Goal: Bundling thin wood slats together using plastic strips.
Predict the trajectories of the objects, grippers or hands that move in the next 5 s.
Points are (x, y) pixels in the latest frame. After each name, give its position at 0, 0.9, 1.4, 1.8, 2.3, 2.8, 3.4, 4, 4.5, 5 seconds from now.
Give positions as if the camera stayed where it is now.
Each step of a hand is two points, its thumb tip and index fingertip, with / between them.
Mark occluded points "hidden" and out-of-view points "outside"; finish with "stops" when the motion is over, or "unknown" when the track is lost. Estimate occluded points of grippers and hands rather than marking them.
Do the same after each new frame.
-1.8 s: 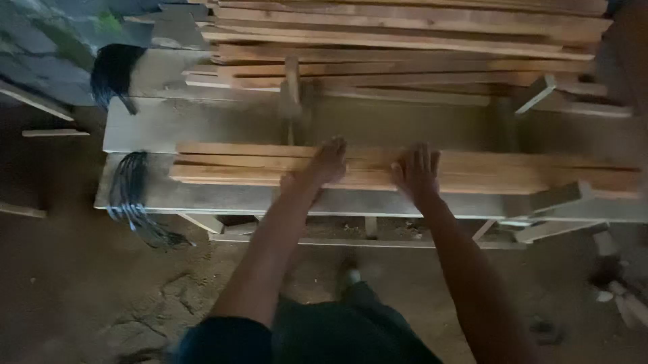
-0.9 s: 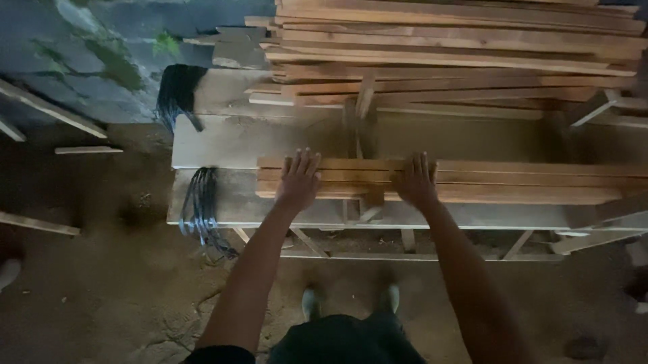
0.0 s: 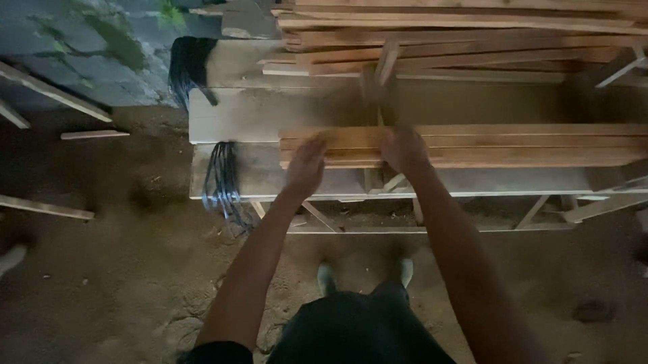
bundle of thin wood slats: (474, 146) (475, 152) (474, 153) (477, 152) (487, 160) stops
black plastic strip: hidden (213, 176) (221, 178) (272, 148) (354, 163) (403, 141) (464, 148) (501, 140) (518, 136) (484, 98)
left hand: (324, 160)/(329, 138) (216, 178)/(213, 182) (224, 166)/(227, 169) (276, 143)/(278, 138) (357, 158)/(354, 154) (406, 152)/(403, 144) (457, 140)/(464, 140) (388, 106)/(398, 107) (527, 137)/(522, 102) (465, 110)/(444, 129)
right hand: (381, 142)/(390, 140) (382, 147)/(390, 146) (379, 147)/(393, 146) (384, 144)/(393, 149) (375, 147)/(376, 154) (409, 156)/(403, 160) (494, 178)/(488, 170) (585, 167)/(570, 164) (541, 145)/(528, 141) (554, 101)/(563, 105)

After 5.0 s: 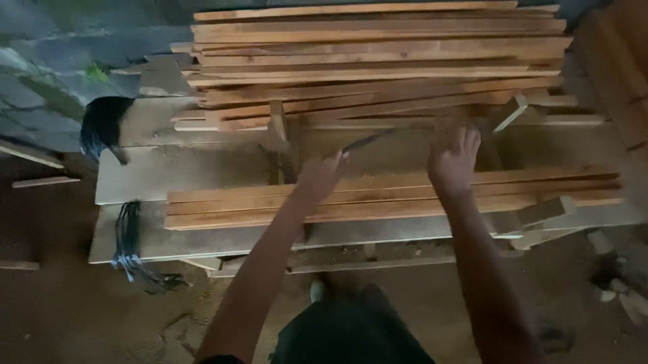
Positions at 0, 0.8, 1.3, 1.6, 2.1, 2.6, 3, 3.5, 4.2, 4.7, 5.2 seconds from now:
black plastic strip: (370, 140) (376, 126) (373, 121) (360, 138) (358, 171) (354, 180) (355, 188) (359, 186) (355, 227) (351, 206) (332, 193)
left hand: (349, 153)/(339, 170) (366, 142)/(366, 144) (362, 122)/(368, 132) (351, 128)/(356, 139) (343, 197)/(344, 183) (352, 246)/(355, 239) (357, 245)/(361, 230) (347, 247)/(350, 230) (349, 226)/(355, 219) (341, 230)/(340, 230) (316, 205)/(320, 197)
right hand: (431, 143)/(440, 147) (393, 132)/(391, 122) (441, 114)/(441, 123) (366, 137)/(369, 130) (359, 166)/(363, 170) (361, 173)/(358, 169) (356, 180)/(357, 173) (366, 176)/(362, 171) (367, 176)/(365, 182) (357, 188)/(349, 173) (340, 179)/(341, 180)

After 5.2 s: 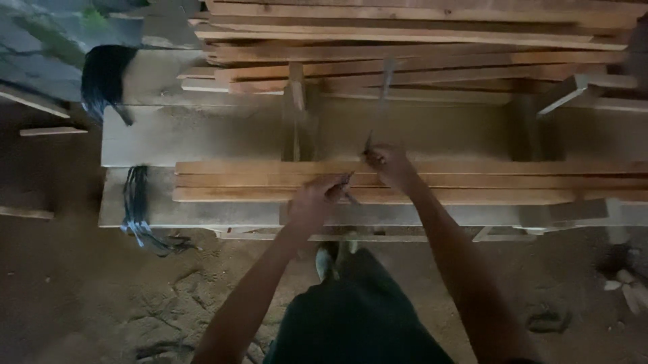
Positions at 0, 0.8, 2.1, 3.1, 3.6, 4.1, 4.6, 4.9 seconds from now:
black plastic strip: (356, 174) (348, 154) (346, 147) (354, 146) (355, 157) (348, 150) stops
left hand: (341, 188)/(345, 180) (356, 167)/(354, 157) (350, 135)/(338, 135) (354, 148)/(364, 138) (353, 146)/(349, 147) (346, 134)/(347, 140) (344, 137)/(348, 129) (352, 138)/(350, 132)
right hand: (364, 159)/(364, 159) (352, 146)/(353, 150) (351, 123)/(348, 136) (362, 112)/(366, 127) (360, 136)/(367, 142) (359, 140)/(358, 139) (353, 129)/(362, 133) (353, 117)/(359, 127)

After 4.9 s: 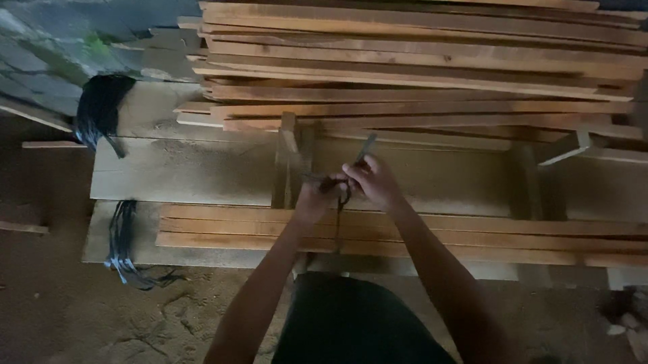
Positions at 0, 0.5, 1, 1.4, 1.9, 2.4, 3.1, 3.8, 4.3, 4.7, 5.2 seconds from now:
black plastic strip: (341, 196) (344, 198) (341, 198) (336, 200) (330, 208) (332, 209) (329, 222) (330, 213) stops
left hand: (344, 188)/(342, 181) (345, 191)/(342, 177) (338, 187)/(333, 198) (335, 188)/(329, 195) (288, 213)/(305, 190) (313, 188)/(307, 190) (307, 200)/(318, 203) (308, 200)/(301, 202) (310, 200)/(315, 201) (311, 201)/(314, 202) (317, 201)/(322, 209)
right hand: (345, 166)/(352, 174) (342, 174)/(360, 167) (346, 162)/(356, 163) (342, 176)/(351, 170) (337, 178)/(341, 179) (343, 172)/(348, 174) (336, 204)/(333, 203) (347, 204)/(344, 191) (336, 205)/(339, 202) (343, 192)/(339, 193) (342, 162)/(340, 167)

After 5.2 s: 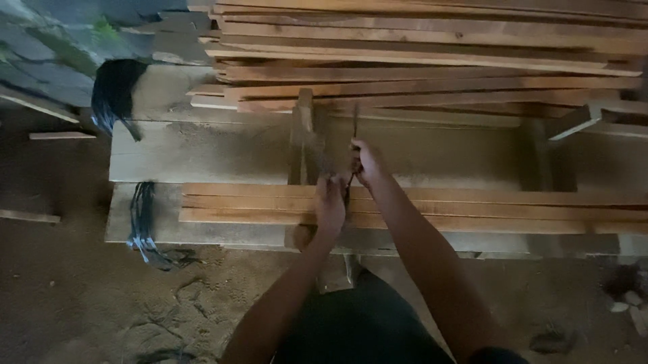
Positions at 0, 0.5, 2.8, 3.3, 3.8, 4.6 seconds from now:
left hand: (336, 173)/(340, 181) (331, 186)/(335, 182) (339, 208)/(340, 199) (348, 195)/(339, 186) (339, 198)/(344, 199) (335, 200)/(338, 190)
right hand: (355, 141)/(352, 146) (353, 141)/(355, 147) (343, 162)/(344, 152) (346, 143)/(347, 156) (341, 140)/(340, 155) (347, 136)/(345, 157)

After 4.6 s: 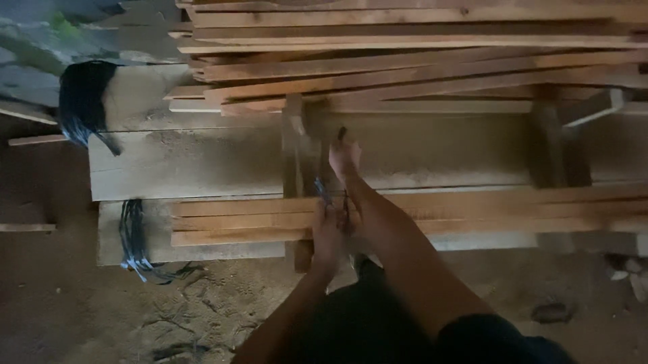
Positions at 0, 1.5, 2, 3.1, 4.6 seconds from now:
left hand: (329, 210)/(332, 199) (336, 210)/(344, 204) (334, 183)/(333, 180) (311, 168)/(317, 181) (334, 194)/(334, 191)
right hand: (337, 136)/(337, 157) (328, 146)/(329, 158) (373, 135)/(375, 141) (348, 209)/(339, 195) (358, 213)/(354, 209)

